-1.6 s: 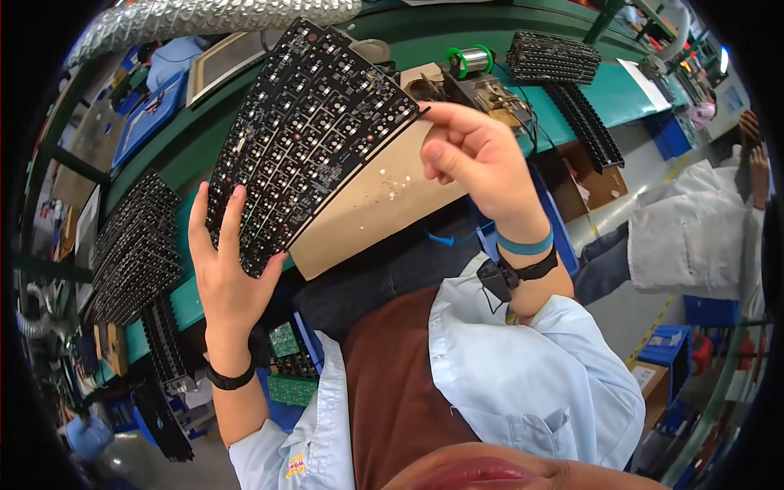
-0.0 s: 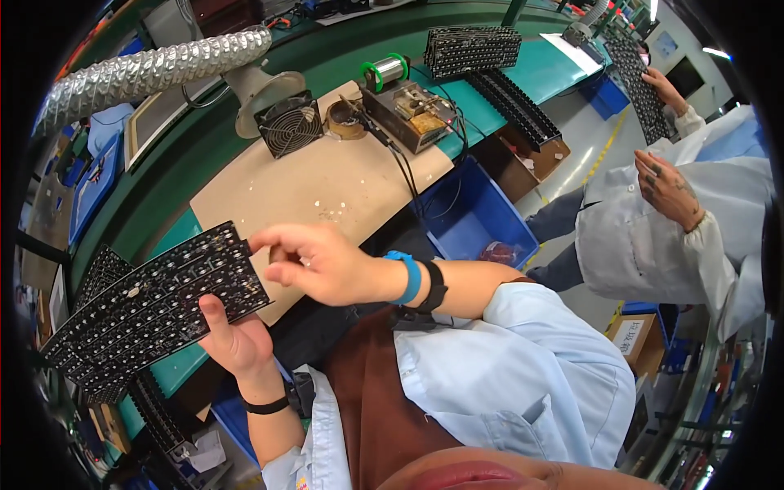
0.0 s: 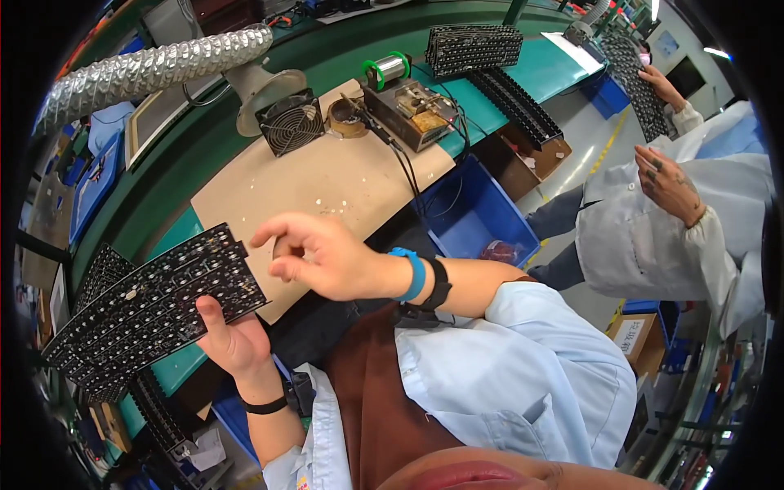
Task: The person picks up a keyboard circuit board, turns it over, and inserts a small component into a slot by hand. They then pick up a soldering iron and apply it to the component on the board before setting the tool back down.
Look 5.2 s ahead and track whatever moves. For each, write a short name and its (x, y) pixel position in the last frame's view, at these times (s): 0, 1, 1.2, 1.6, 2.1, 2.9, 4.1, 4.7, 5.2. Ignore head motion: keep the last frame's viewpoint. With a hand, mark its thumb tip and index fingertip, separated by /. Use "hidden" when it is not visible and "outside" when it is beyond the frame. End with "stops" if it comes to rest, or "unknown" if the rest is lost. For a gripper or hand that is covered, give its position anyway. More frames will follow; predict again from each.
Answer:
black keyboard circuit board: (153, 306) (148, 342) (176, 378) (212, 406) (226, 401) (229, 393) (213, 388) (216, 414) (230, 413)
small black switch component: hidden (256, 251) (259, 261) (268, 284) (277, 307) (282, 311) (257, 296) (233, 284) (242, 298)
left hand: (198, 304)/(192, 265) (200, 338)/(188, 313) (199, 358)/(195, 347) (217, 371)/(214, 368) (228, 371)/(225, 368) (234, 366)/(233, 360) (216, 360)/(214, 351) (217, 358)/(205, 337) (222, 338)/(212, 313)
right hand: (271, 264)/(268, 260) (261, 249)/(249, 234) (268, 264)/(252, 254) (277, 277)/(263, 278) (290, 299)/(273, 299) (294, 302)/(277, 301) (270, 293)/(258, 282) (270, 308)/(240, 310) (282, 331)/(250, 333)

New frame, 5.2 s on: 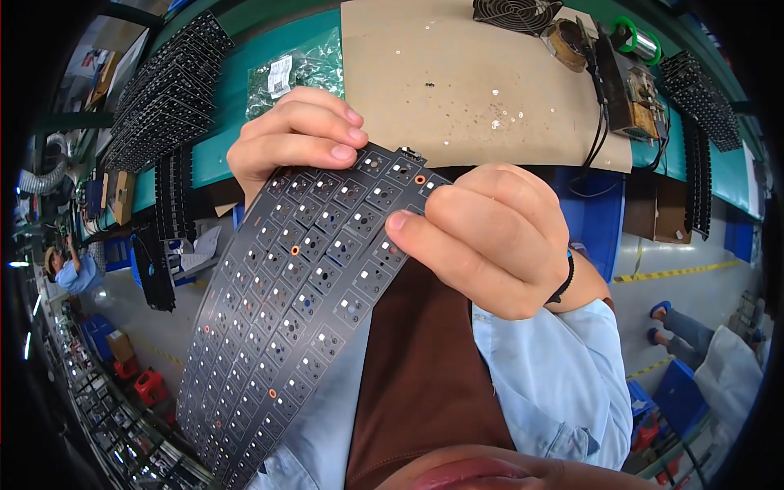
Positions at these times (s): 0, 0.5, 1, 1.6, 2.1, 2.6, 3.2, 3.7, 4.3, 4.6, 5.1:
black keyboard circuit board: (294, 300) (237, 268) (228, 110) (194, 104) (187, 106) (177, 141) (302, 249) (345, 307) (353, 297) (348, 291) (345, 288)
small black switch component: (410, 154) (437, 144) hidden hidden hidden hidden (394, 142) (434, 162) (443, 153) (436, 148) (431, 146)
left hand: (338, 186)/(345, 145) (388, 193)/(409, 144) (383, 182)/(375, 101) (367, 147)/(340, 72) (336, 145)/(312, 61) (350, 140)/(306, 78) (372, 180)/(342, 150) (390, 219)/(391, 217) (401, 210)/(408, 206) (365, 240)/(407, 167) (272, 210)/(419, 146)
right hand: (432, 227)/(406, 215) (435, 173)/(440, 157) (456, 91)/(464, 61) (450, 72)/(442, 58) (425, 103)/(417, 93) (417, 109)/(409, 79) (436, 143)/(429, 117) (466, 174)/(465, 160) (476, 160)/(477, 144) (471, 160)/(470, 141) (453, 157)/(463, 135)

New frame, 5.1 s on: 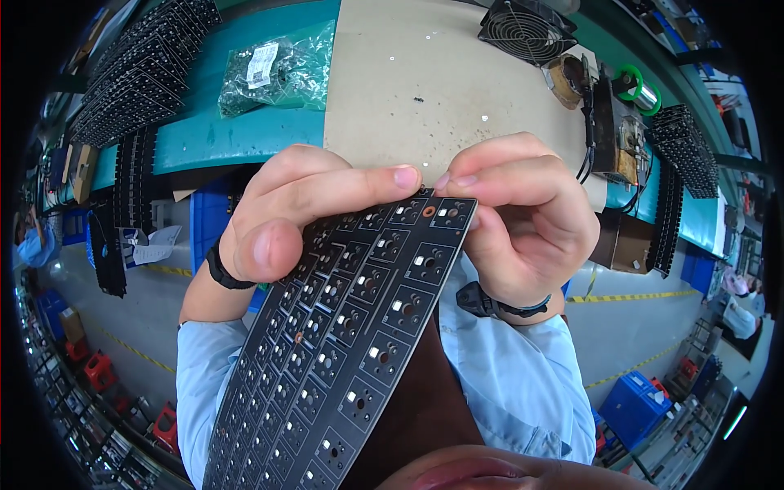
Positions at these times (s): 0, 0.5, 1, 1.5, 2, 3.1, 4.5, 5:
black keyboard circuit board: (318, 341) (314, 335) (300, 322) (137, 200) (136, 93) (104, 141) (111, 140) (124, 141)
small black switch component: (428, 192) (426, 193) (423, 168) hidden hidden hidden hidden hidden
soldering iron with black handle: (587, 104) (587, 104) (587, 104) (587, 104) (587, 104) (626, 200) (590, 214) (423, 167)
left hand: (242, 258)/(410, 185) (282, 260)/(399, 179) (342, 194)/(362, 135) (326, 140)/(320, 91) (323, 80)/(329, 60) (296, 114)/(276, 27) (313, 85)/(300, 38) (317, 92)/(324, 63)
right hand: (445, 202)/(462, 182) (442, 203)/(461, 181) (450, 177)/(456, 161) (534, 133)/(521, 97) (616, 177)/(607, 138) (618, 238)/(617, 202) (554, 295)/(605, 216) (438, 290)/(525, 194)

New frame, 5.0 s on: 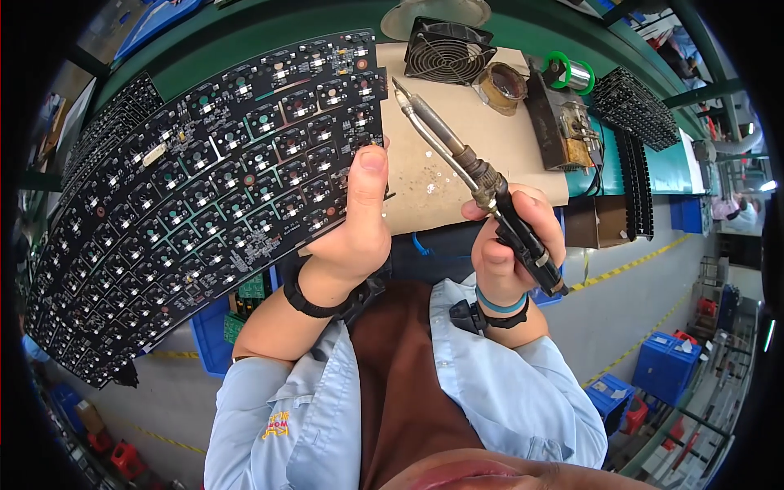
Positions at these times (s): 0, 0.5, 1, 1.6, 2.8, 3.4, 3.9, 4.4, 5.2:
black keyboard circuit board: (196, 196) (202, 198) (205, 201) (200, 202) (209, 197) (213, 197) stops
soldering iron with black handle: (485, 184) (478, 177) (475, 179) (561, 160) (533, 145) (537, 144) (540, 144) (570, 145) (571, 143)
left hand: (371, 148)/(369, 125) (375, 153)/(373, 131) (377, 154)/(376, 134) (341, 163)/(320, 127) (336, 166)/(310, 123) (335, 171)/(312, 130) (337, 173)/(313, 132) (335, 174)/(316, 137) (335, 177)/(316, 140)
right hand: (480, 268)/(518, 190) (478, 253)/(507, 190) (483, 258)/(508, 191) (555, 182)/(568, 163) (529, 160)/(541, 144) unknown

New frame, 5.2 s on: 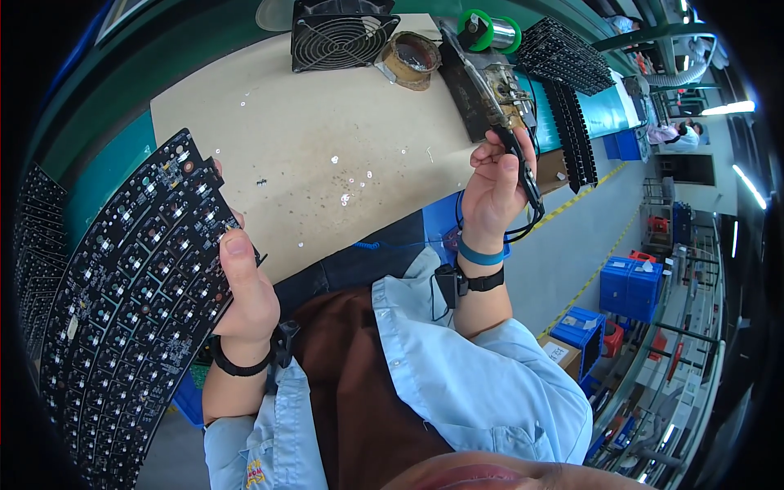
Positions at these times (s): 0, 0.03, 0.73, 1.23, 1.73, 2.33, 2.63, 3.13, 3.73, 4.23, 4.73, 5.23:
black keyboard circuit board: (129, 306) (128, 307) (132, 308) (132, 303) (132, 303) (122, 292) (128, 286) (135, 270) (137, 284) (136, 307) stops
soldering iron with black handle: (496, 116) (496, 117) (493, 114) (515, 123) (514, 124) (472, 112) (467, 129) (459, 134) (428, 184) (369, 203) stops
left hand: (234, 232)/(203, 197) (234, 231)/(203, 195) (237, 235)/(206, 191) (238, 237)/(201, 192) (238, 235)/(201, 192) (234, 223)/(203, 181) (240, 228)/(210, 185) (232, 239)/(205, 183) (259, 217)/(234, 180) (266, 212)/(249, 195) stops
right hand: (515, 159)/(517, 127) (512, 157)/(516, 126) (503, 140)/(505, 111) (549, 178)/(541, 132) (544, 178)/(535, 132) (471, 133)/(483, 112) (469, 156)/(484, 131) (452, 171)/(473, 143) (451, 250)/(463, 181) (392, 278)/(406, 207) (382, 277)/(403, 204) (385, 281)/(405, 203)

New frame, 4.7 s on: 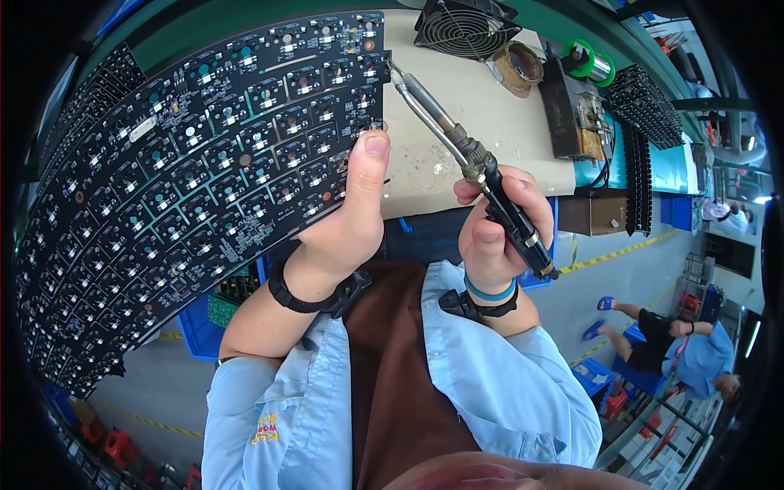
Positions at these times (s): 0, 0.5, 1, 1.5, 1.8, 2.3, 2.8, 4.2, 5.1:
black keyboard circuit board: (196, 184) (199, 185) (200, 185) (198, 189) (196, 200) (187, 183) (179, 153) (197, 155) (212, 162)
soldering iron with black handle: (477, 160) (478, 161) (477, 163) (478, 164) (475, 168) (502, 167) (549, 119) (504, 176) (494, 175)
left hand: (374, 140)/(365, 120) (376, 142)/(367, 121) (375, 140)/(366, 121) (372, 138)/(365, 117) (370, 135)/(358, 114) (354, 129)/(335, 102) (351, 141)/(323, 88) (380, 141)/(360, 105) (387, 145)/(386, 121)
right hand: (470, 241)/(508, 176) (473, 244)/(510, 176) (480, 239)/(505, 178) (481, 239)/(507, 180) (480, 242)/(505, 181) (508, 234)/(531, 174) (548, 131)/(558, 117) (507, 260)/(536, 188) (500, 247)/(523, 191)

